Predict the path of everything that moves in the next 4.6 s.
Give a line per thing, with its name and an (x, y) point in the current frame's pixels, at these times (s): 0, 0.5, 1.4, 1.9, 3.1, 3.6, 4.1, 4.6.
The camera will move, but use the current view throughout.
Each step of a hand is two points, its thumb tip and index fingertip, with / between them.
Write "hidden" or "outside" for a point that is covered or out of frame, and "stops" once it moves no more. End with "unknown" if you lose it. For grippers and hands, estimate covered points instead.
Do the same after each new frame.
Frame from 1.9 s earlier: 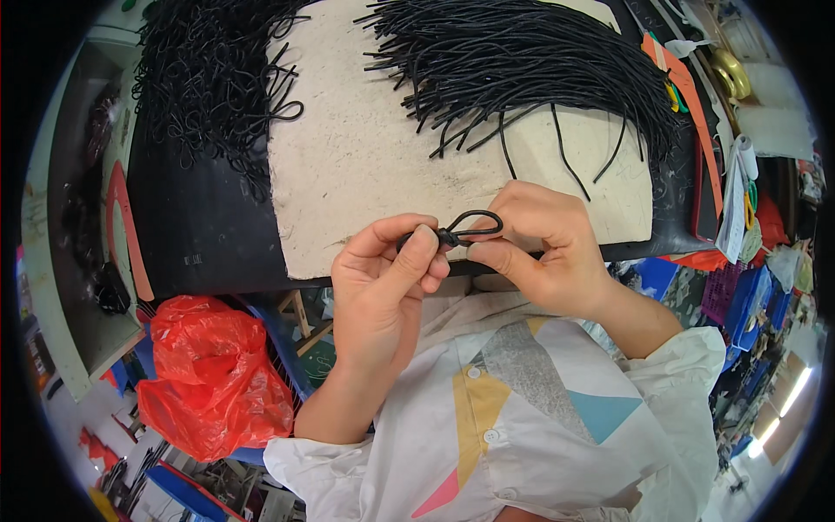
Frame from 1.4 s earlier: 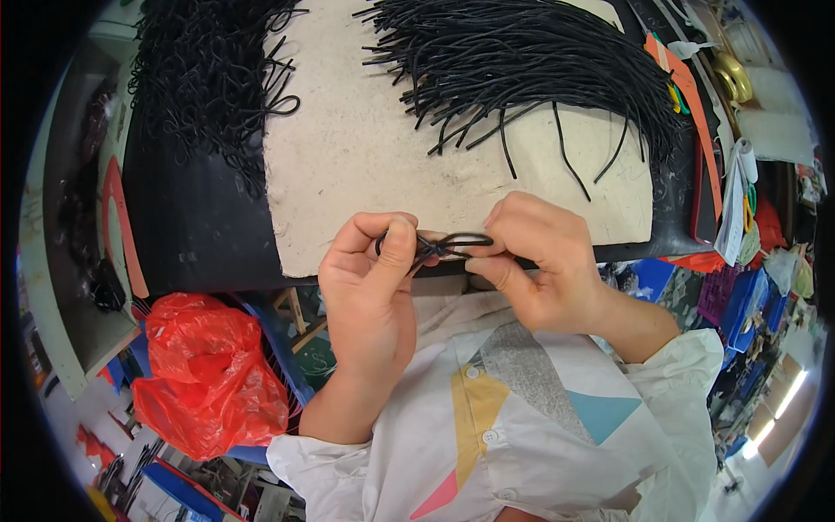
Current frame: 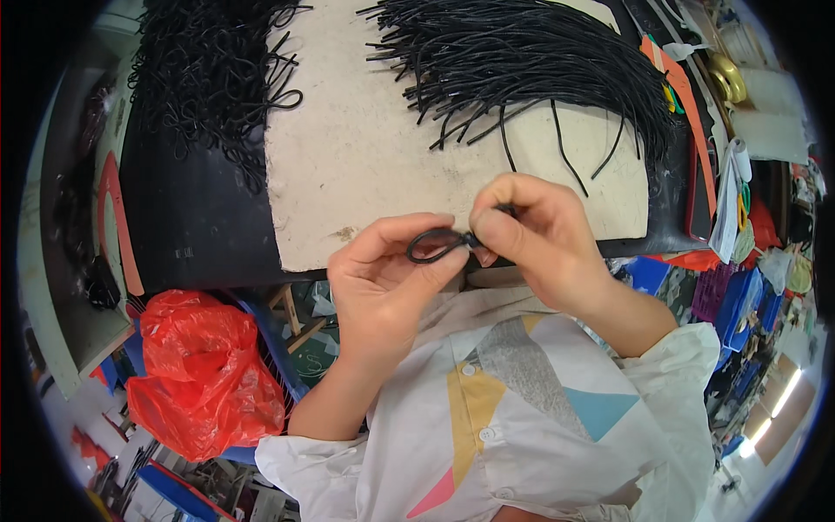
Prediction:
black cord: (467, 240) (456, 225) (343, 137) (282, 94) stops
black cord: hidden hidden hidden hidden (455, 157) (449, 172) (450, 237) (521, 294)
left hand: (456, 265)/(439, 208) (410, 218)/(430, 208) (233, 111)/(220, 88) (461, 119)/(471, 95) (413, 176)/(406, 147) (445, 188)/(437, 160) (458, 249)/(462, 233) (512, 286)/(518, 276)
right hand: (482, 224)/(476, 225) (490, 208)/(484, 219) (547, 85)/(545, 72) (549, 92)/(541, 86) (510, 162)/(508, 150) (497, 164)/(509, 147) (481, 120)/(449, 111) (490, 151)/(443, 127)

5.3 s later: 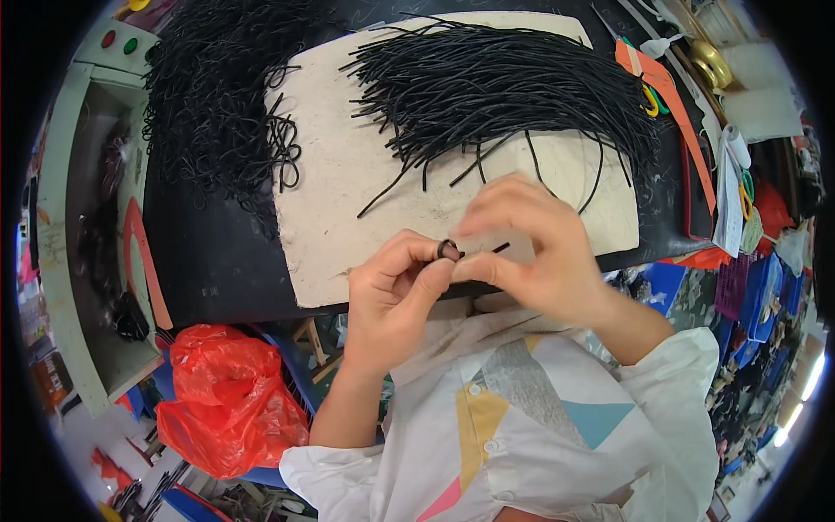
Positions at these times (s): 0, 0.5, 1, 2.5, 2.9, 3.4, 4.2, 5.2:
black cord: (450, 253) (456, 277) (445, 258) (447, 258) (442, 248) (436, 253) (425, 257) (474, 294)
left hand: (446, 265)/(452, 258) (441, 273)/(440, 258) (433, 271)/(424, 255) (434, 264)/(433, 248) (422, 253)/(427, 238) (418, 254)/(421, 238) (388, 247)/(393, 244) (465, 311)/(467, 291)
right hand: (468, 273)/(464, 245) (470, 258)/(457, 254) (482, 256)/(470, 248) (477, 240)/(470, 235) (463, 259)/(456, 240) (466, 262)/(459, 252) (460, 266)/(467, 256) (472, 256)/(468, 280)

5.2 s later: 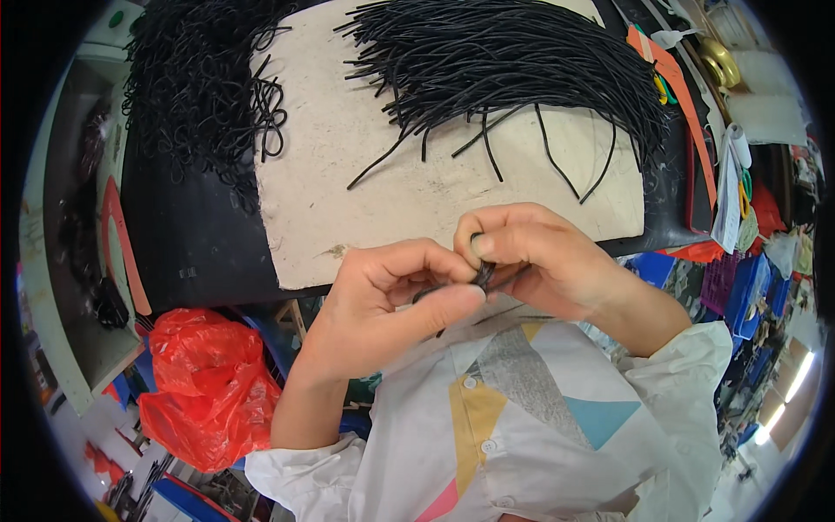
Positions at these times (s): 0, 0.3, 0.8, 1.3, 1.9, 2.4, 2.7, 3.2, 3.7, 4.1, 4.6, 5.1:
black cord: (480, 277) (457, 256) (453, 249) (457, 244) (456, 247) (455, 249) (462, 266) (451, 252) (437, 255) hidden hidden hidden
black cord: hidden hidden hidden hidden hidden hidden hidden hidden hidden (516, 112) (469, 145) (443, 177)
left hand: (469, 295)/(472, 273) (441, 268)/(443, 239) (437, 276)/(441, 247) (418, 253)/(443, 244) (440, 269)/(443, 237) (442, 272)/(448, 245) (448, 265)/(457, 260) (436, 256)/(447, 244) (401, 247)/(425, 246) (237, 123)/(226, 99) (421, 174)/(414, 148) (416, 209)/(409, 181)
right hand: (480, 235)/(474, 261) (482, 248)/(475, 234) (460, 263)/(456, 239) (469, 225)/(454, 230) (466, 253)/(457, 241) (469, 252)/(458, 242) (476, 249)/(473, 247) (480, 251)/(465, 247) (484, 263)/(477, 258) (539, 111)/(530, 104) (480, 152)/(480, 138) (489, 171)/(479, 155)

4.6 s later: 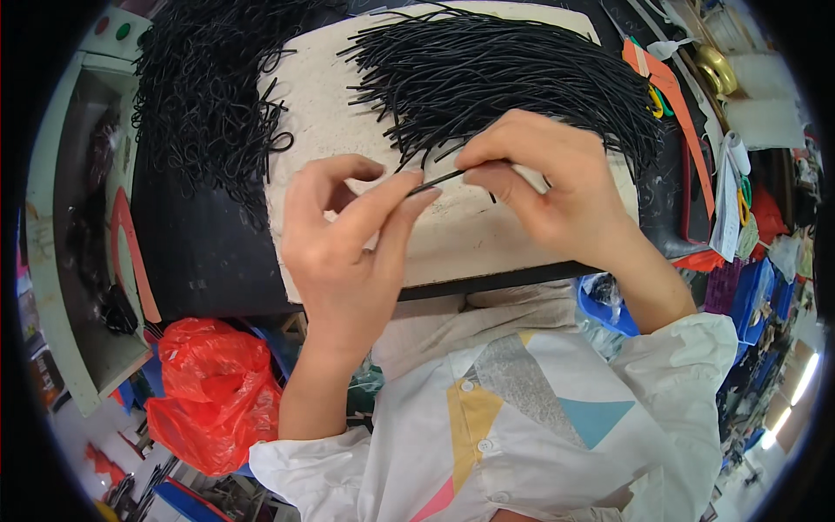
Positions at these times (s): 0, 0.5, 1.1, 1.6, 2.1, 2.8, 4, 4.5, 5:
black cord: (463, 171) (439, 202) (449, 237) (435, 175) (415, 219) (402, 202) (452, 250) (443, 248) (447, 260)
left hand: (419, 198)/(412, 175) (415, 232)/(407, 206) (437, 255)/(431, 221) (383, 207)/(377, 179) (424, 229)/(422, 208) (393, 220)/(394, 204) (437, 269)/(430, 257) (425, 265)/(422, 244) (429, 256)/(437, 241)
right hand: (474, 178)/(473, 165) (483, 196)/(472, 183) (470, 239)/(456, 230) (488, 203)/(490, 187) (454, 211)/(463, 170) (465, 245)/(453, 241) (485, 252)/(478, 246) (479, 245)/(471, 223) (473, 245)/(453, 213)

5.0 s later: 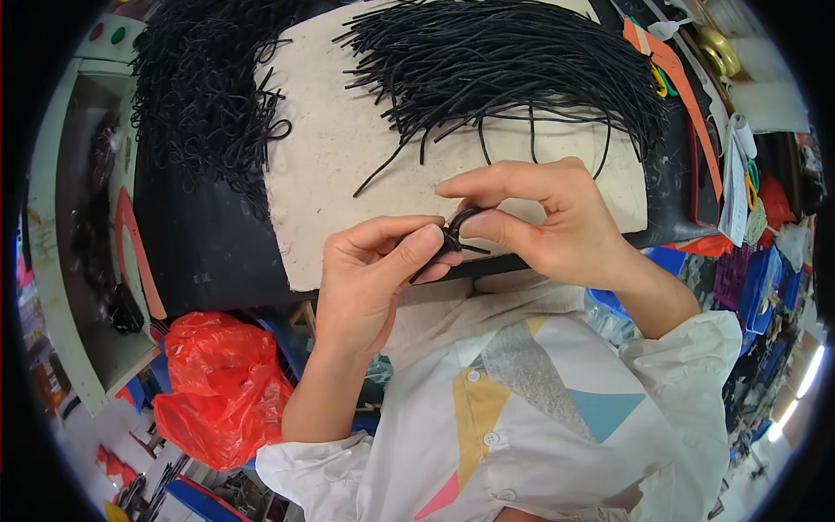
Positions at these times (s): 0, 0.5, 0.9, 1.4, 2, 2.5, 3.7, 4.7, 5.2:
black cord: (450, 240) (447, 235) (439, 226) (434, 227) (453, 240) (445, 233) (447, 223) (456, 241) (450, 245)
left hand: (431, 237)/(440, 222) (432, 237)/(435, 221) (415, 224)/(422, 212) (400, 218)/(410, 211) (435, 239)/(437, 223) (429, 239)/(431, 222) (422, 222)/(425, 211) (444, 265)/(436, 216) (438, 244)/(446, 236)
right hand: (476, 224)/(454, 191) (477, 220)/(476, 212) (471, 239)/(474, 234) (470, 236)/(481, 233) (472, 231)/(469, 225) (472, 217)/(470, 220) (472, 233)/(482, 232) (469, 228)/(461, 227) (466, 227)/(457, 227)

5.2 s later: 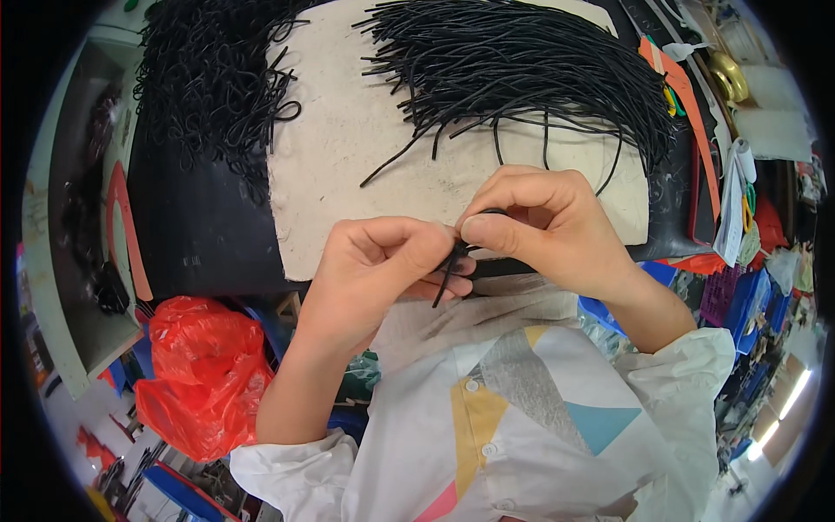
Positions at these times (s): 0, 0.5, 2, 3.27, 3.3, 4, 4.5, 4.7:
black cord: hidden hidden (466, 180) (490, 287) (487, 283) (477, 234) (471, 232) (464, 218)
left hand: (449, 241)/(455, 234) (321, 163)/(327, 147) (414, 188)/(414, 165) (477, 277)/(479, 266) (468, 268)/(471, 256) (468, 236)/(469, 213) (460, 252)/(451, 230) (437, 232)/(437, 227)
right hand: (478, 226)/(468, 226) (509, 125)/(506, 115) (508, 218)/(512, 214) (496, 155)/(491, 147) (494, 157)/(493, 146) (478, 209)/(471, 196) (497, 232)/(487, 222) (503, 220)/(497, 208)

